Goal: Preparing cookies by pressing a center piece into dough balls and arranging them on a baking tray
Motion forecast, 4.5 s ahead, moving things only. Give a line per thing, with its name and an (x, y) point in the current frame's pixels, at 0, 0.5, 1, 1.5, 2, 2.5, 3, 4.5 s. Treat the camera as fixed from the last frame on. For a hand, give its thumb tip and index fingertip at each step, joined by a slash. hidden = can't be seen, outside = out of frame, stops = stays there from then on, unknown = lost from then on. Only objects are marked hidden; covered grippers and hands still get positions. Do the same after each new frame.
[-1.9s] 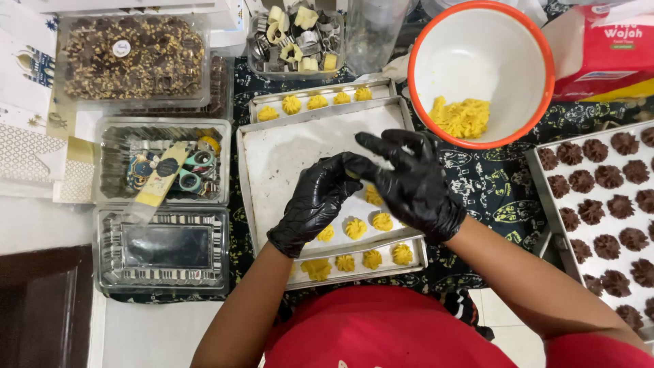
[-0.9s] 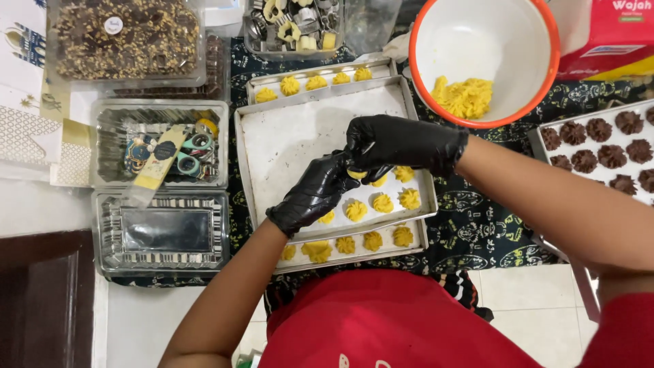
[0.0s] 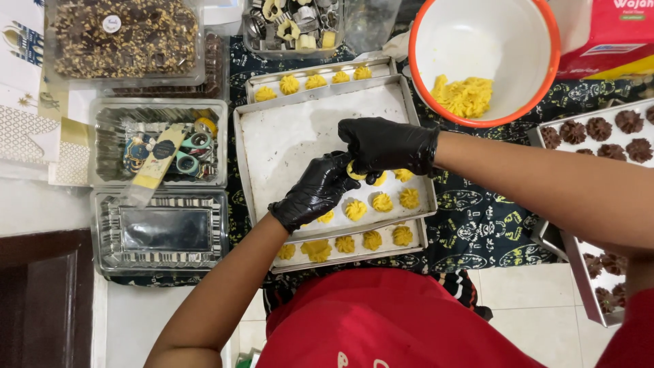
small metal piping nozzle: (356, 171) (356, 171) (356, 173) (354, 176) (352, 176) (351, 161) (352, 168) (361, 144)
left hand: (363, 175)/(364, 164) (362, 174)/(363, 160) (359, 176)/(360, 170) (357, 181)/(355, 175) (356, 177)/(351, 171) (347, 175)/(353, 143) (323, 177)/(329, 159) (366, 168)/(349, 126)
right hand: (352, 172)/(347, 152) (357, 171)/(348, 148) (353, 167)/(353, 153) (350, 164)/(350, 156) (345, 165)/(348, 152) (352, 160)/(343, 156) (355, 170)/(341, 168) (366, 143)/(345, 115)

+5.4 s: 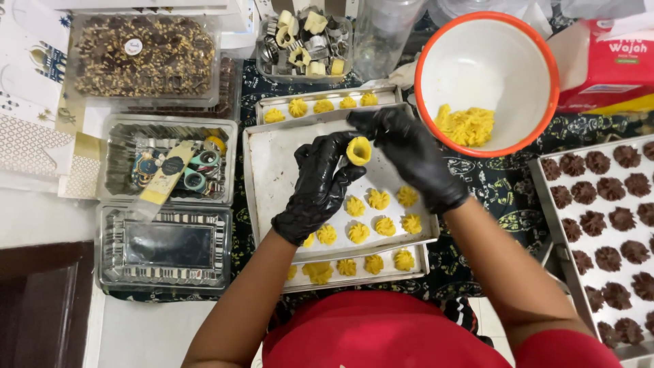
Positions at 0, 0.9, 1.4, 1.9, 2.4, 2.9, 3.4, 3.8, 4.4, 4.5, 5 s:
small metal piping nozzle: (359, 151) (348, 148) (354, 158) (356, 148) (361, 161) (355, 148) (361, 155) (360, 164) (339, 142) (340, 144) (354, 151)
left hand: (363, 168)/(354, 136) (368, 161)/(353, 131) (367, 160)/(357, 140) (369, 158)/(354, 132) (376, 163)/(366, 146) (368, 158)/(353, 149) (364, 163)/(356, 149) (364, 173)/(363, 153) (367, 135)/(355, 127) (367, 137)/(352, 136) (373, 156)/(362, 151)
right hand: (360, 141)/(354, 121) (368, 145)/(359, 129) (373, 158)/(351, 149) (391, 143)/(371, 144) (381, 146)/(357, 142) (375, 169)/(361, 148) (404, 147)/(368, 146) (379, 151)/(362, 148) (351, 170)/(365, 107) (340, 172)/(357, 105) (337, 168)/(345, 113)

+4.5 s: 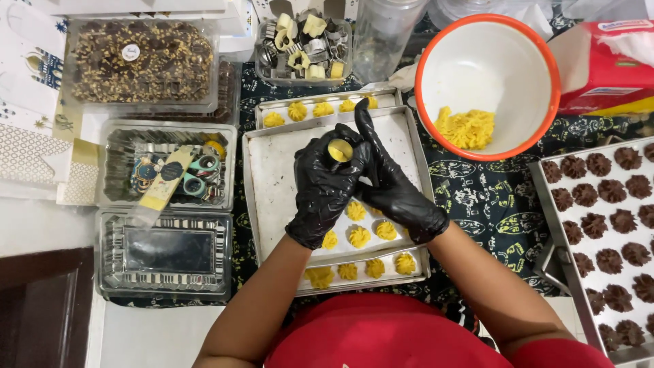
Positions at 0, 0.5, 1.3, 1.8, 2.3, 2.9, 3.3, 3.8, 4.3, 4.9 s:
small metal piping nozzle: (340, 151) (354, 157) (348, 175) (361, 182) (355, 171) (361, 178) (358, 178) (361, 180) (354, 175) (352, 173)
yellow cookie dough piece: hidden hidden hidden hidden hidden hidden (448, 90) (361, 179) (354, 173) (352, 172)
left hand: (367, 145)/(352, 143) (373, 162)/(362, 157) (372, 173)/(362, 160) (380, 183)/(371, 180) (362, 186)/(371, 164) (368, 191)/(366, 161) (369, 193)/(365, 167) (366, 191)/(358, 168) stops
right hand: (340, 180)/(356, 112) (337, 176)/(345, 121) (364, 151)/(373, 98) (368, 135)/(376, 105) (444, 98)/(442, 77) (437, 121)/(437, 113) (438, 109)/(445, 80) (372, 181)/(360, 161) (384, 176)/(377, 169) (383, 167)/(363, 155)

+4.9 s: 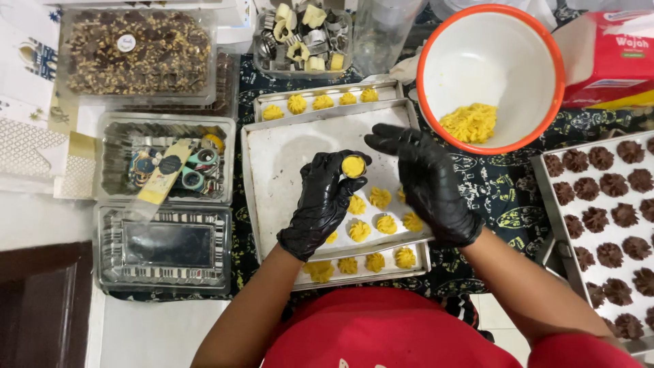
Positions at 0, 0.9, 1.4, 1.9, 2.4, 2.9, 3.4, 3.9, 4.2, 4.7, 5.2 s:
small metal piping nozzle: (353, 167) (355, 175) (357, 174) (354, 172) (354, 178) (337, 196) (334, 199) (333, 201) (333, 202) (330, 207) (332, 209)
yellow cookie dough piece: (353, 166) (355, 176) (357, 176) (354, 172) (354, 177) (337, 198) (332, 201) (331, 203) (331, 204) (329, 208) (331, 211)
left hand: (366, 179)/(358, 156) (365, 185)/(357, 162) (366, 184)/(356, 159) (360, 184)/(348, 158) (361, 189)/(353, 163) (320, 209)/(340, 192) (331, 210)/(341, 199) (328, 207)/(339, 208) (331, 208)/(338, 209) (327, 211)/(336, 212) (337, 216)/(332, 211)
right hand: (384, 160)/(363, 148) (384, 160)/(360, 148) (383, 173)/(368, 142) (378, 187)/(356, 161) (385, 178)/(359, 130) (332, 203)/(324, 184) (333, 197)/(325, 181) (327, 193)/(326, 181) (328, 190)/(324, 183) (323, 186)/(317, 184) (322, 192)/(323, 187)

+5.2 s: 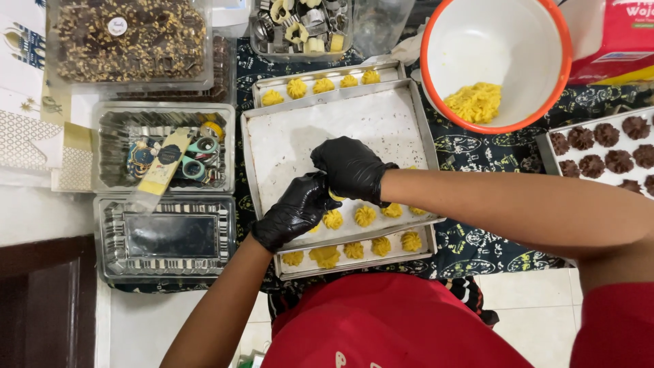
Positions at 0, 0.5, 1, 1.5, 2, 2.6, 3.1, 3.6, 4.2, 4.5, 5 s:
small metal piping nozzle: (336, 194) (335, 184) (335, 186) (334, 188) (334, 187) (348, 170) (367, 151) (369, 109) (360, 108) (363, 113) (372, 121)
left hand: (341, 201)/(336, 196) (324, 195)/(327, 177) (328, 196)/(329, 176) (329, 198)/(329, 175) (328, 197)/(328, 176) (352, 189)/(341, 159) (373, 165)/(367, 145) (384, 114)/(366, 82) (374, 114)/(339, 66) (373, 121)/(346, 73) (379, 130)/(356, 82)
right hand: (325, 177)/(326, 172) (334, 181)/(327, 174) (336, 186)/(327, 177) (335, 188)/(329, 183) (334, 189)/(329, 184) (345, 172)/(331, 144) (371, 150)/(360, 122) (397, 110)/(375, 89) (395, 111)/(368, 107) (396, 116)/(376, 113) (391, 112)/(369, 115)

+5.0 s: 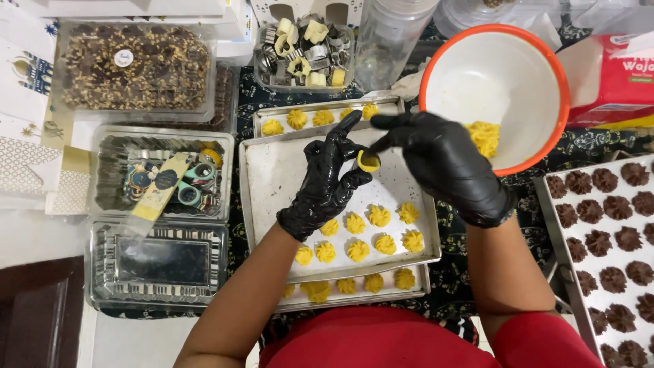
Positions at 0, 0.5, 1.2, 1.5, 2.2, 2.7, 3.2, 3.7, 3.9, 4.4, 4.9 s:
small metal piping nozzle: (368, 160) (363, 163) (353, 153) (344, 156) (340, 151) (335, 153) (344, 156) (347, 157) stops
yellow cookie dough piece: hidden hidden hidden hidden hidden hidden hidden hidden (473, 126) (482, 114) (484, 96)
left hand: (374, 170)/(353, 122) (367, 169)/(338, 113) (366, 157)/(345, 135) (362, 161)/(345, 145) (354, 159)/(339, 140) (356, 158)/(339, 144) (355, 164)/(348, 151) (359, 166)/(353, 153) stops
right hand: (386, 155)/(364, 157) (391, 153)/(368, 161) (374, 172)/(366, 164) (348, 170)/(349, 156) (340, 167)/(335, 153) (363, 162)/(335, 145) (445, 118)/(414, 97) (465, 148)/(468, 124) (472, 138)/(471, 119) (477, 127)/(468, 115) (477, 93)/(481, 82)

